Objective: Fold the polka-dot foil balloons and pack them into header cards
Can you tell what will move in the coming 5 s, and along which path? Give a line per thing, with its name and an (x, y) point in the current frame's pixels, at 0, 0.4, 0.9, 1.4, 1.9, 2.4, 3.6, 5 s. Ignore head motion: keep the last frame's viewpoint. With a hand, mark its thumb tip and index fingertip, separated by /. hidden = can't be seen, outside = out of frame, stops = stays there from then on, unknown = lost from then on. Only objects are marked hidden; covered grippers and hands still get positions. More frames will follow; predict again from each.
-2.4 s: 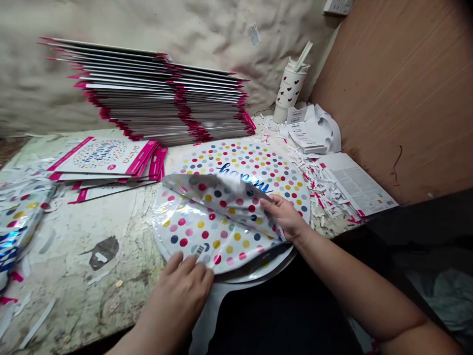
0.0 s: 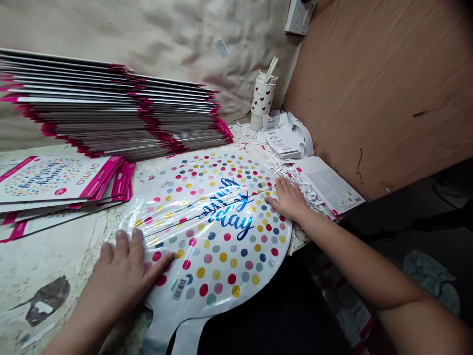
polka-dot foil birthday balloon: (207, 192) (200, 192) (182, 203) (172, 197) (188, 135) hidden (210, 236) (193, 223)
left hand: (171, 255)/(155, 224) (237, 229)/(220, 202) unknown
right hand: (265, 198)/(272, 179) (253, 190)/(263, 173) (161, 252)/(135, 232) (150, 239)/(155, 229) (226, 146)/(211, 137) unknown

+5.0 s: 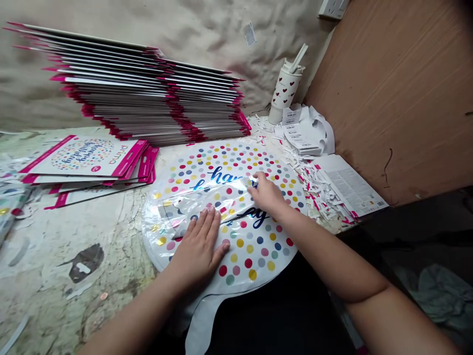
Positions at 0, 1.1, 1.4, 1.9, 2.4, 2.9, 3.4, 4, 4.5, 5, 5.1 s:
polka-dot foil birthday balloon: (211, 209) (240, 232) (255, 256) (247, 215) (250, 212) (243, 207) (199, 199) (270, 179) (276, 203) (277, 215) (276, 218)
white and pink card sleeve: (349, 185) (349, 185) (349, 185) (349, 185) (349, 185) (351, 182) (252, 224) (245, 239) (224, 256) stops
left hand: (227, 245)/(220, 215) (226, 244)/(241, 224) (231, 256)/(248, 245) (238, 220)/(230, 233) (249, 223)/(237, 229) (232, 213)/(226, 208) (187, 218)/(188, 197) (245, 265)/(249, 234) (252, 232)/(255, 229) (252, 237)/(252, 236) (252, 233)/(252, 236)
right hand: (251, 186)/(252, 178) (267, 229)/(277, 189) (272, 250)/(259, 250) (260, 205)/(256, 191) (245, 216)/(246, 196) (392, 211)/(372, 200) (241, 257)/(244, 207) (276, 180)/(275, 177) (285, 204)/(282, 202) (285, 220)/(281, 212) (286, 223)/(283, 216)

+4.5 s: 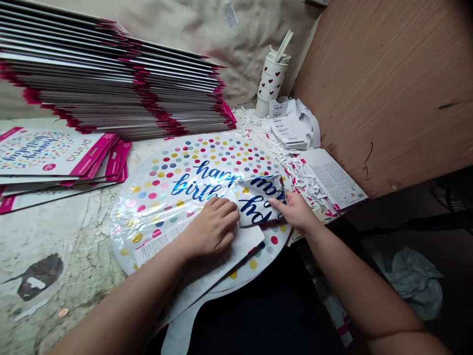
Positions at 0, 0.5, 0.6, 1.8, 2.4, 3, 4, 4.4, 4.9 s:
polka-dot foil birthday balloon: (260, 200) (260, 213) (259, 215) hidden hidden hidden hidden hidden hidden
white and pink card sleeve: (203, 258) (205, 258) (203, 261) (213, 252) (219, 235) (228, 247) (232, 241) (240, 240) (254, 240)
left hand: (233, 231)/(238, 228) (233, 237)/(233, 236) (233, 233)/(234, 235) (233, 221)/(236, 220) (209, 201)/(190, 173) (207, 231)/(209, 248) (214, 234)/(216, 262) (222, 235)/(224, 262) (243, 240)/(244, 267)
right hand: (269, 200)/(267, 198) (268, 217)/(265, 209) (269, 220)/(267, 212) (239, 211)/(235, 212) (234, 201)/(231, 184) (207, 226)/(210, 227) (242, 216)/(236, 219) (251, 216)/(249, 221) (244, 229)/(241, 229)

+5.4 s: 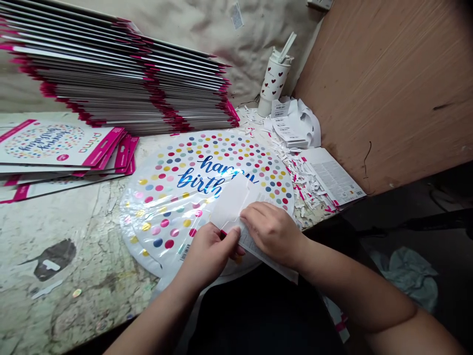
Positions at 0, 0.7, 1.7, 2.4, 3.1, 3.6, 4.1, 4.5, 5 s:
white and pink card sleeve: (253, 227) (243, 222) (211, 211) (212, 201) (210, 197) (218, 201) (221, 191) (29, 146) (31, 143)
left hand: (245, 229)/(246, 253) (237, 229)/(238, 256) (183, 243)/(189, 224) (219, 230)/(211, 225) (200, 223)/(200, 229) (194, 223)/(194, 230) (161, 236)/(137, 194) (32, 157)/(53, 151) (210, 280)/(230, 269)
right hand: (244, 221)/(242, 225) (240, 226)/(236, 228) (232, 226)/(212, 222) (236, 236)/(226, 220) (223, 235)/(213, 225) (219, 225)/(219, 231) (233, 201)/(226, 193) (236, 212)/(228, 203) (239, 231)/(229, 225)

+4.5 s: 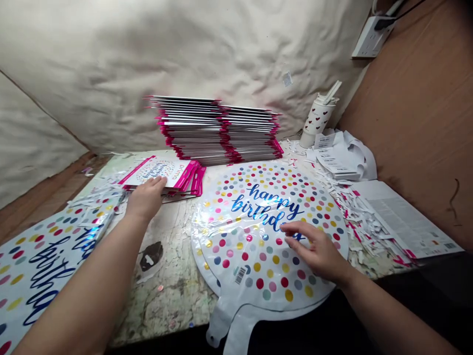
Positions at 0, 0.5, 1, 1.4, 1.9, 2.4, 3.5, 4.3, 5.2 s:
polka-dot foil birthday balloon: (265, 219) (268, 220) (271, 214) (264, 217) (260, 194) (259, 193) (243, 193) (279, 142) (254, 250)
left hand: (162, 181)/(169, 177) (263, 307)/(281, 301) (213, 239)/(212, 217) (226, 264)/(241, 252) (213, 206)/(211, 203) (250, 230)/(245, 209) (265, 250)/(265, 244) (230, 241)/(226, 217) (228, 202)/(237, 212)
right hand: (290, 242)/(281, 231) (289, 261)/(279, 253) (288, 249)/(285, 256) (327, 257)/(309, 233) (315, 185)/(318, 193) (257, 220)/(255, 199) (226, 230)/(206, 213) (305, 151)/(298, 142) (284, 278)/(275, 280)

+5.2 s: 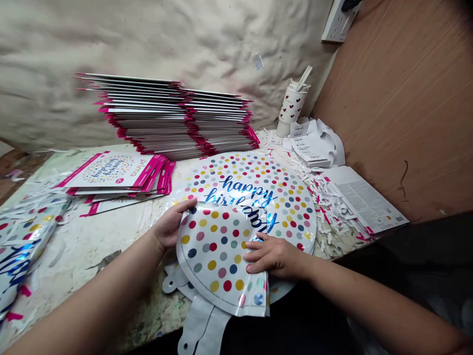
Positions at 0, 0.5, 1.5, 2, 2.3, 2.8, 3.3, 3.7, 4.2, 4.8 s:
polka-dot foil birthday balloon: (224, 248) (219, 243) (226, 227) (220, 230) (220, 229) (261, 262) (257, 227) (258, 225) (255, 219) (207, 199)
white and pink card sleeve: (366, 200) (366, 200) (366, 200) (366, 200) (366, 200) (366, 200) (366, 200) (366, 200) (366, 200) (272, 227)
left hand: (196, 200)/(208, 210) (172, 192)/(172, 193) (203, 249)/(206, 220) (239, 280)/(238, 239) (239, 272)/(236, 238) (243, 264)/(263, 255) (246, 236)/(240, 248) (233, 231)/(234, 231) (249, 226)/(248, 223) (206, 215)/(202, 203)
right hand: (257, 272)/(249, 275) (258, 267)/(247, 270) (256, 205)/(264, 218) (250, 232)/(256, 203) (263, 235)/(255, 235) (277, 259)/(259, 250) (273, 219)/(272, 218) (252, 229)/(252, 208) (335, 227)/(348, 193) (268, 275)/(251, 261)

